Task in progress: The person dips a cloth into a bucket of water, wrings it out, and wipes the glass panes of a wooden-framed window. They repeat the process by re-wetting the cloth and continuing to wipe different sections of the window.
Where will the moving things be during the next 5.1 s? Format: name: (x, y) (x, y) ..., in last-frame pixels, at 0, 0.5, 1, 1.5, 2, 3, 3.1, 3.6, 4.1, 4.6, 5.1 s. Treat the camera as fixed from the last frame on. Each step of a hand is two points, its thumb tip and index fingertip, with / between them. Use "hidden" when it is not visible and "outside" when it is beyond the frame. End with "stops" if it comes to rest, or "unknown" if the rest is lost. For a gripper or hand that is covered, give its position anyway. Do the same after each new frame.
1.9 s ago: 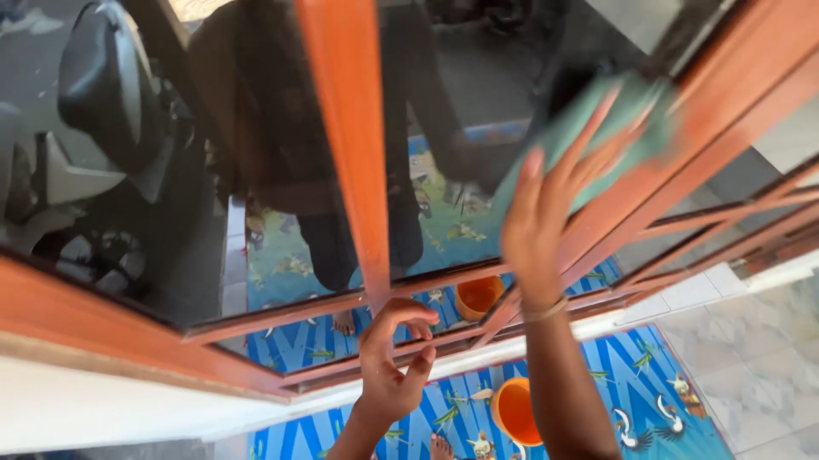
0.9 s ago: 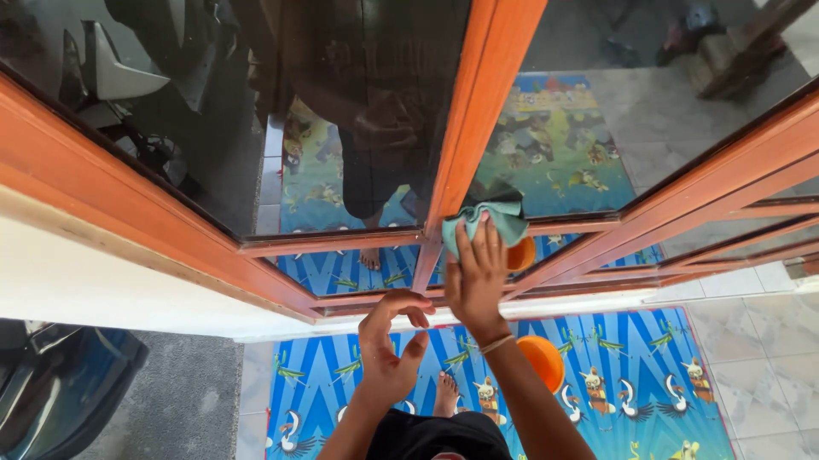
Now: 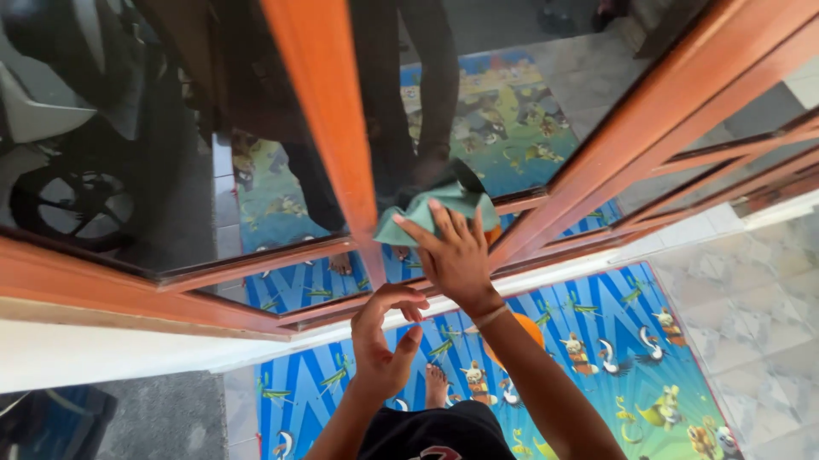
green cloth: (438, 217) (523, 191) outside outside (473, 188) (336, 182) (337, 201) (153, 181) outside outside (260, 183)
left hand: (419, 325)/(425, 302) (444, 327)/(450, 304) (452, 327)/(458, 299) (408, 317)/(413, 295) (380, 325)/(390, 308) (284, 360)/(304, 331) (248, 356)/(273, 323) (94, 389)/(150, 349) outside/(62, 401) outside outside/(18, 423)
right hand: (414, 243)/(398, 218) (485, 215)/(491, 186) (461, 72)/outside (416, 88)/outside (434, 217)/(447, 184) (297, 219)/(285, 168) (302, 236)/(289, 197) (136, 231)/(88, 188) outside outside (227, 220)/(238, 178)

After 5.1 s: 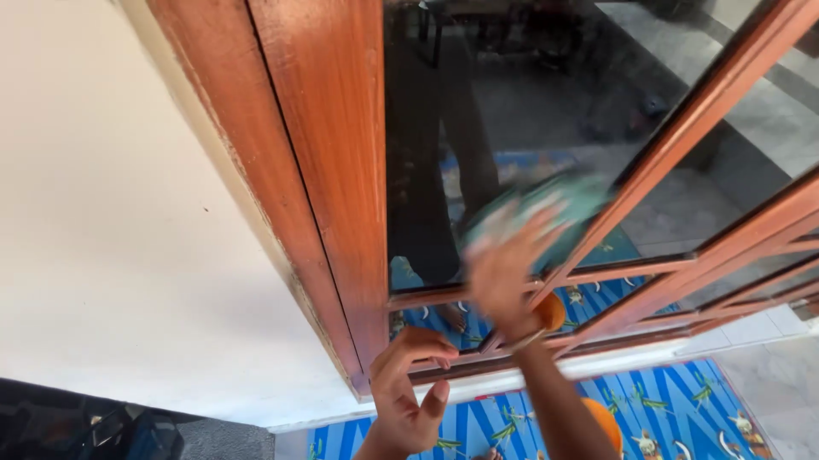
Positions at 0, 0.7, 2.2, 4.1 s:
green cloth: (535, 215) (447, 270) (579, 176) (435, 270)
left hand: (442, 375)/(454, 353) (433, 366)/(442, 344) (473, 370)/(476, 356) (472, 346)/(476, 334)
right hand: (495, 241)/(513, 210) (412, 290)/(407, 267) (498, 220)/(522, 171) (433, 281)/(405, 264)

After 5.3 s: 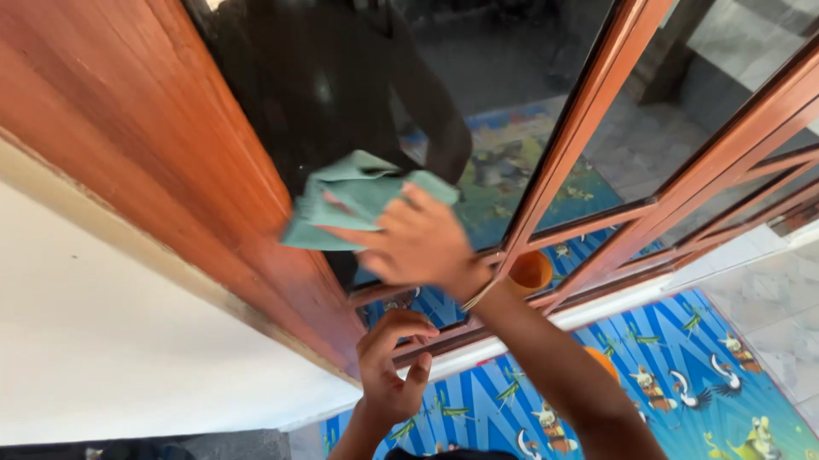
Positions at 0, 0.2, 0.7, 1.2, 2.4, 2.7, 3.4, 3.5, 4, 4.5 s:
green cloth: (365, 201) (491, 100) (376, 154) (287, 130) (496, 183) (373, 256) (359, 227) (353, 172) (532, 22) (576, 12)
left hand: (425, 358)/(435, 340) (415, 368)/(425, 346) (350, 355)/(364, 327) (364, 381)/(381, 345) (383, 363)/(398, 345) (382, 375)/(397, 352) (358, 376)/(379, 358) (362, 372)/(380, 355) (380, 369)/(398, 353) (400, 377)/(411, 347)
right hand: (367, 236)/(323, 211) (432, 174)/(440, 123) (348, 214)/(331, 154) (258, 215)/(240, 146) (443, 222)/(485, 172) (356, 288)/(337, 260) (342, 258)/(321, 226) (329, 226)/(305, 180) (450, 106)/(466, 28) (495, 96)/(544, 14)

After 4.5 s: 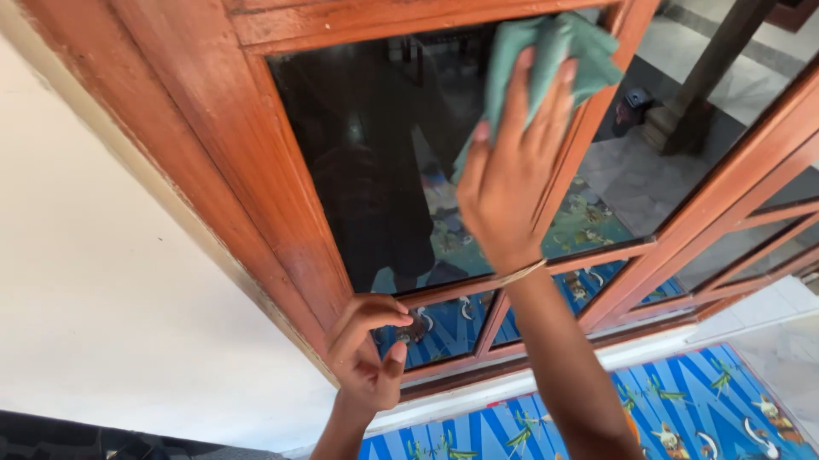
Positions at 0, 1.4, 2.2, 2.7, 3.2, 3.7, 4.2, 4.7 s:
green cloth: (544, 70) (409, 302) (514, 427) (603, 453) (637, 446) (638, 424) (622, 422) (590, 422)
left hand: (399, 343)/(410, 326) (388, 368)/(402, 361) (481, 400)/(489, 394) (593, 430)/(569, 422) (612, 428)/(602, 424) (627, 430)/(618, 398) (613, 422)/(622, 415) (581, 430)/(583, 431)
right hand: (485, 129)/(521, 71) (395, 330)/(397, 298) (544, 450)/(530, 428) outside/(605, 455) outside/(662, 455) (648, 440)/(655, 435) (623, 432)/(618, 420) (586, 447)/(588, 432)

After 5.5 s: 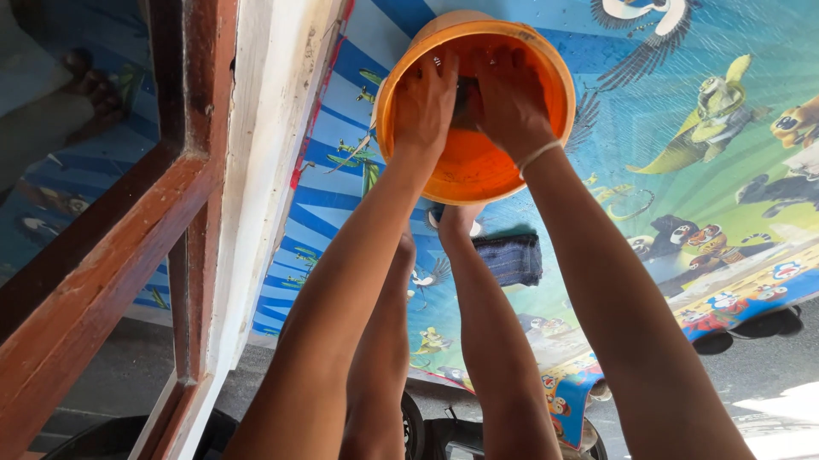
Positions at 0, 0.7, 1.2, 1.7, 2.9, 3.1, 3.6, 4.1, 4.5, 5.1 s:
green cloth: (466, 102) (461, 131) (472, 129) (481, 138) (453, 124) (449, 123) (475, 137) (485, 163) (455, 137) (462, 126)
left hand: (435, 91)/(448, 49) (447, 107)/(448, 113) (457, 130)/(449, 123) (459, 121)/(443, 135) (435, 102)/(431, 120) (436, 106)/(430, 119) (459, 128)/(458, 94) (457, 106)/(449, 125) (444, 128)/(443, 123) (460, 154)/(460, 142)
right hand: (464, 90)/(462, 58) (472, 130)/(468, 120) (464, 147)/(478, 131) (464, 168)/(479, 162) (453, 127)/(461, 136) (446, 129)/(456, 139) (471, 143)/(470, 154) (457, 164)/(461, 182) (459, 139)/(465, 146) (458, 102)/(480, 115)

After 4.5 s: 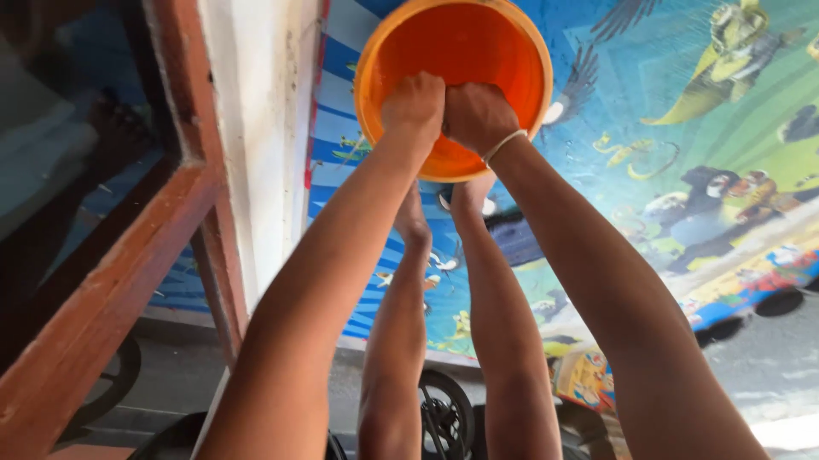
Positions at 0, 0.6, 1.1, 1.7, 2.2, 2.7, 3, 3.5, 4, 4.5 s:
green cloth: (445, 111) (445, 98) (485, 139) (457, 124) (451, 112) (440, 111) (440, 118) (462, 118) (505, 209) outside
left hand: (433, 104)/(432, 99) (443, 125)/(439, 113) (449, 86)/(465, 79) (450, 91)/(433, 107) (457, 131)/(442, 129) (467, 134)/(442, 135) (464, 143)/(440, 142) (425, 110)/(405, 72) (438, 166)/(432, 132) unknown
right hand: (449, 113)/(456, 119) (442, 75)/(467, 85) (467, 136)/(465, 145) (454, 142)/(464, 144) (461, 87)/(471, 104) (457, 73)/(459, 81) (451, 76)/(459, 87) (468, 137)/(467, 126) (539, 263)/(529, 229) outside

